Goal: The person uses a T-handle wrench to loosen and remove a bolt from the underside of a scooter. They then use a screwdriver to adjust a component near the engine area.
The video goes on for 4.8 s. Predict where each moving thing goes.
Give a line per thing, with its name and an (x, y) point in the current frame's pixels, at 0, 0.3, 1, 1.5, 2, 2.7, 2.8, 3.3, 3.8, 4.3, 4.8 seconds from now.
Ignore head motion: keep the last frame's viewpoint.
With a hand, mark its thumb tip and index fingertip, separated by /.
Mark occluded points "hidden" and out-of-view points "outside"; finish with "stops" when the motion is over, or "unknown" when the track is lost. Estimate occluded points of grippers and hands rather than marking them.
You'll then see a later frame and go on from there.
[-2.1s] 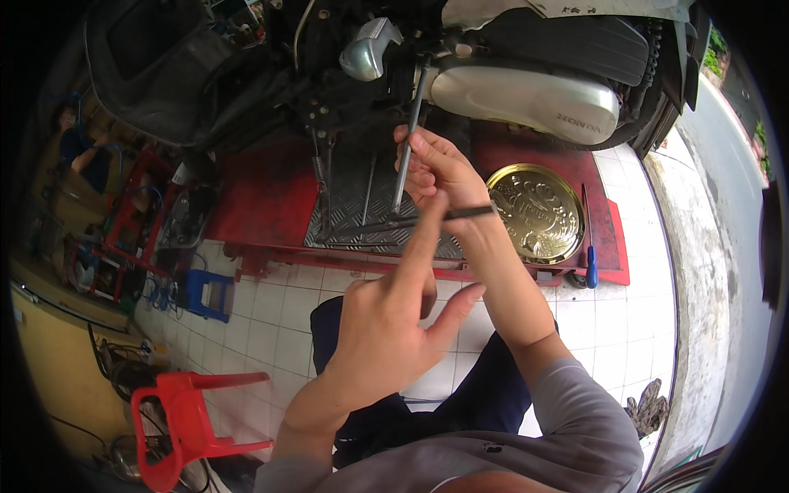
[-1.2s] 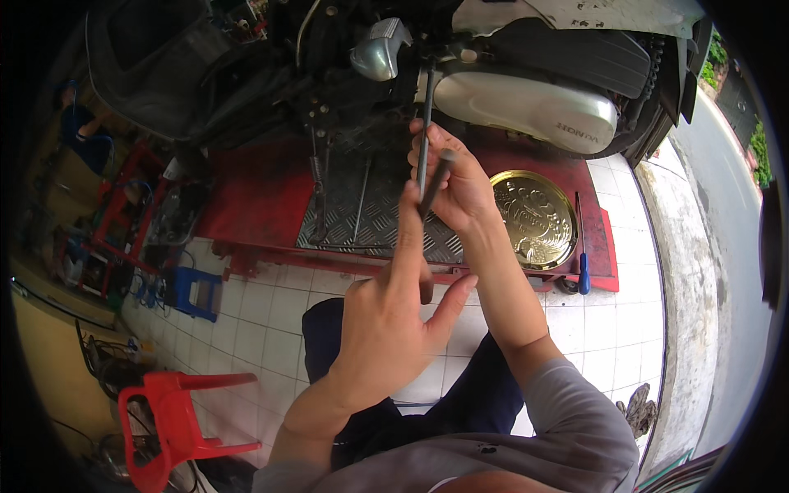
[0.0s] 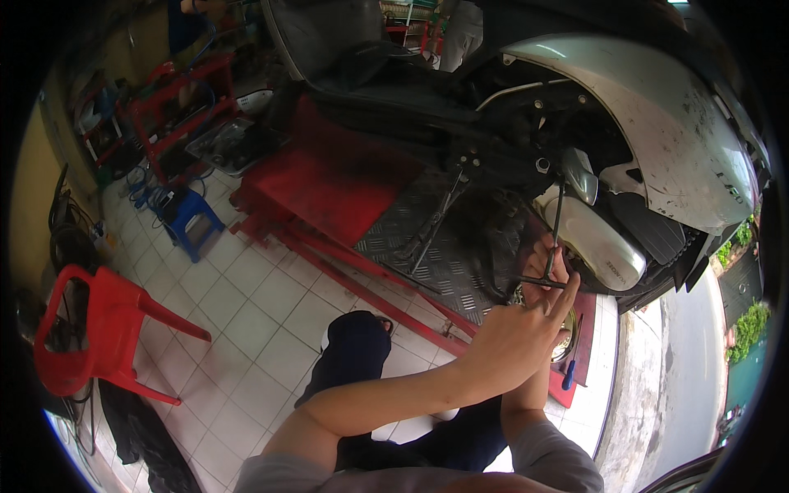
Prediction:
left hand: (566, 332)/(564, 275) (567, 323)/(557, 263) (543, 323)/(533, 269) (550, 331)/(530, 287) (555, 283)/(544, 311) (550, 277)/(541, 309) (551, 275)/(543, 306) (554, 274)/(562, 275) (573, 283)/(568, 298) (574, 278)/(558, 309) (568, 273)/(552, 303)
right hand: (562, 248)/(548, 242) (563, 248)/(551, 239) (563, 244)/(553, 233) (567, 242)/(558, 232) (570, 242)/(560, 233) (568, 241)/(555, 230) (567, 241)/(555, 231) (566, 243)/(554, 233) (574, 254)/(560, 254) (567, 249)/(553, 248) (566, 247)/(550, 243)

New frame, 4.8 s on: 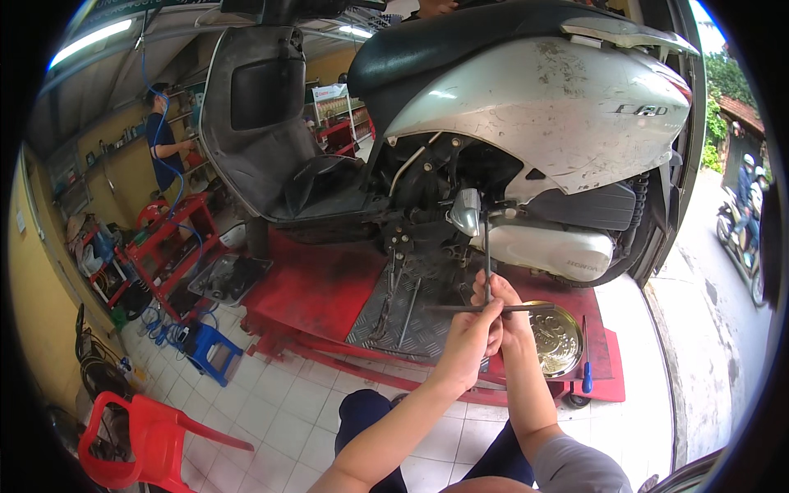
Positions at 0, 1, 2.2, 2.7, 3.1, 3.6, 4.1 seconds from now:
metal T-handle wrench: (487, 271) (495, 281) (491, 277) (485, 279) (483, 280) (482, 281) (491, 288)
left hand: (497, 300)/(489, 332) (485, 321)/(490, 321) (471, 325)/(465, 317) (468, 323)/(461, 318) (467, 322)/(457, 315) (465, 321)/(455, 310) (475, 329)/(467, 330)
right hand: (495, 277)/(482, 280) (514, 277)/(507, 287) (521, 269)/(510, 282) (517, 281)/(509, 292) (513, 283)/(506, 291) (510, 282)/(503, 292) (509, 282)/(502, 299)

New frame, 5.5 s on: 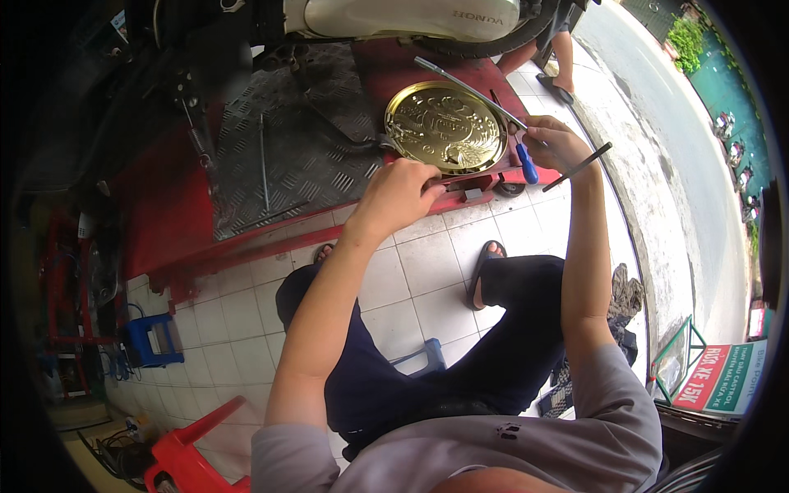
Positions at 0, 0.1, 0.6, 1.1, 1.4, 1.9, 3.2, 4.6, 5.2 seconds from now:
metal T-handle wrench: (512, 118) (521, 124) (529, 143) (528, 153) (521, 141) (517, 139) (483, 142) (486, 127) (502, 126)
small steel bolt: hidden hidden hidden hidden hidden hidden (381, 90) (473, 38) hidden
left hand: (440, 188)/(437, 176) (423, 176)/(420, 165) (420, 146)/(418, 137) (395, 132)/(398, 128) (390, 128)/(394, 126) (391, 123)/(391, 121) (389, 97)/(394, 94) (472, 47)/(472, 52) (497, 90)/(508, 99)
right hand: (530, 130)/(514, 131) (533, 131)/(522, 133) (537, 141)/(536, 158) (545, 156)/(545, 171) (539, 148)/(536, 160) (532, 146)/(527, 156) (494, 149)/(494, 157) (500, 121)/(494, 135) (503, 98)/(494, 107)

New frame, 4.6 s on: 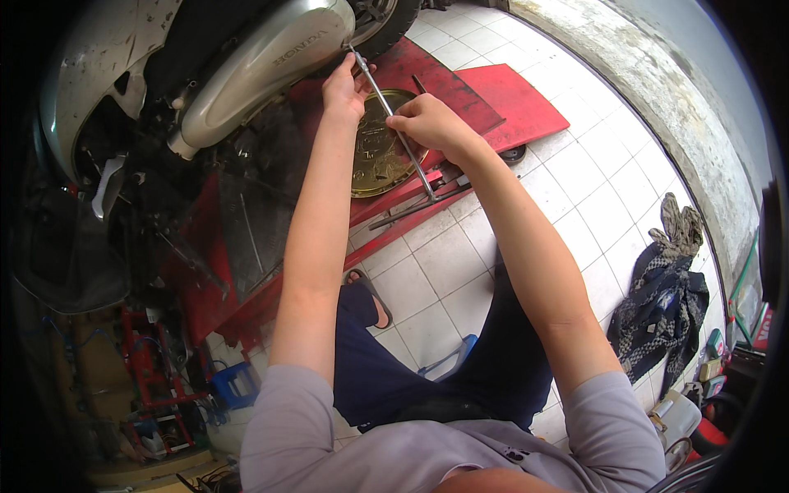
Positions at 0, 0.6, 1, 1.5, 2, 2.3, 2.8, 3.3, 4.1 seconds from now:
metal T-handle wrench: (397, 127) (395, 125) (418, 101) (423, 89) (433, 89) (433, 91) (424, 99) (417, 102) (417, 98)
left hand: (351, 54)/(356, 58) (368, 94)/(390, 93) (387, 70)/(396, 73) (401, 62)/(408, 63) (425, 96)/(439, 88) (426, 89)/(439, 84) (422, 86)/(434, 82) (415, 88)/(425, 85) (410, 84)/(420, 80)
right hand: (391, 122)/(396, 136) (380, 97)/(375, 112) (424, 82)/(408, 112) (521, 85)/(508, 93) (507, 127)/(492, 135) (438, 185)/(434, 160) (459, 188)/(436, 124) (473, 186)/(458, 121) (472, 179)/(469, 110)

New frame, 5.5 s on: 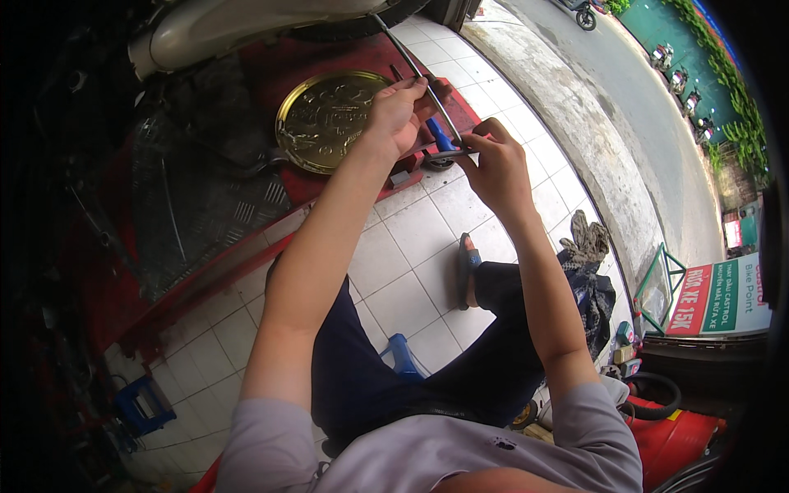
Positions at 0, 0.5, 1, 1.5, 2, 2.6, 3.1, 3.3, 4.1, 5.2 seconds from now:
right hand: (458, 158)/(458, 144) (456, 157)/(458, 144) (458, 155)/(458, 139) (463, 148)/(461, 128) (462, 148)/(461, 128) (459, 136)/(458, 123) (529, 128)/(520, 117) (524, 138)/(517, 107) (453, 203)/(428, 152) (431, 202)/(417, 162)

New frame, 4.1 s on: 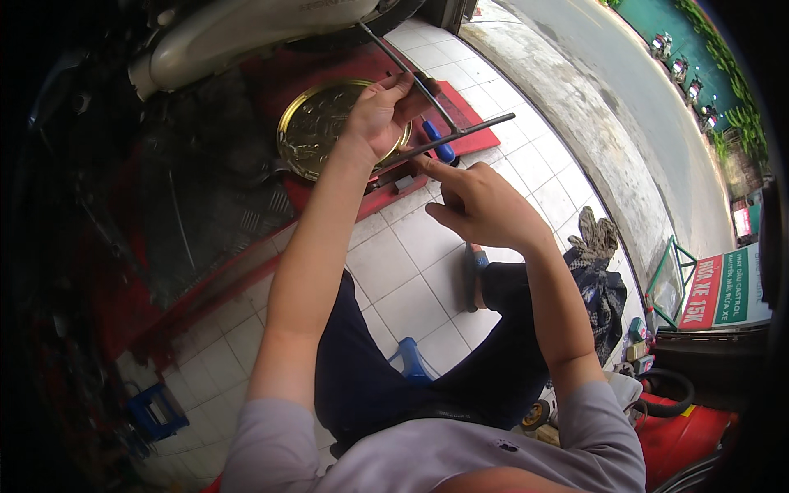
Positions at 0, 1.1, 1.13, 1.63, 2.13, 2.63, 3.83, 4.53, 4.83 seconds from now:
metal T-handle wrench: (422, 86) (423, 88) (424, 87) (424, 79) (429, 85) (435, 116) (436, 108) (412, 113) (407, 114)
left hand: (408, 75)/(420, 77) (410, 79)/(417, 75) (411, 79)/(418, 76) (412, 83)/(421, 78) (399, 74)/(416, 74) (411, 96)/(419, 103) (294, 103)/(292, 103) (292, 96)/(293, 94) (292, 94)/(293, 94)
right hand: (449, 205)/(421, 157) (428, 205)/(412, 167) (425, 207)/(408, 168) (475, 136)/(447, 107) (460, 120)/(459, 83) (466, 125)/(438, 107) (487, 117)/(462, 109) (474, 116)/(456, 116) (472, 121)/(450, 118)

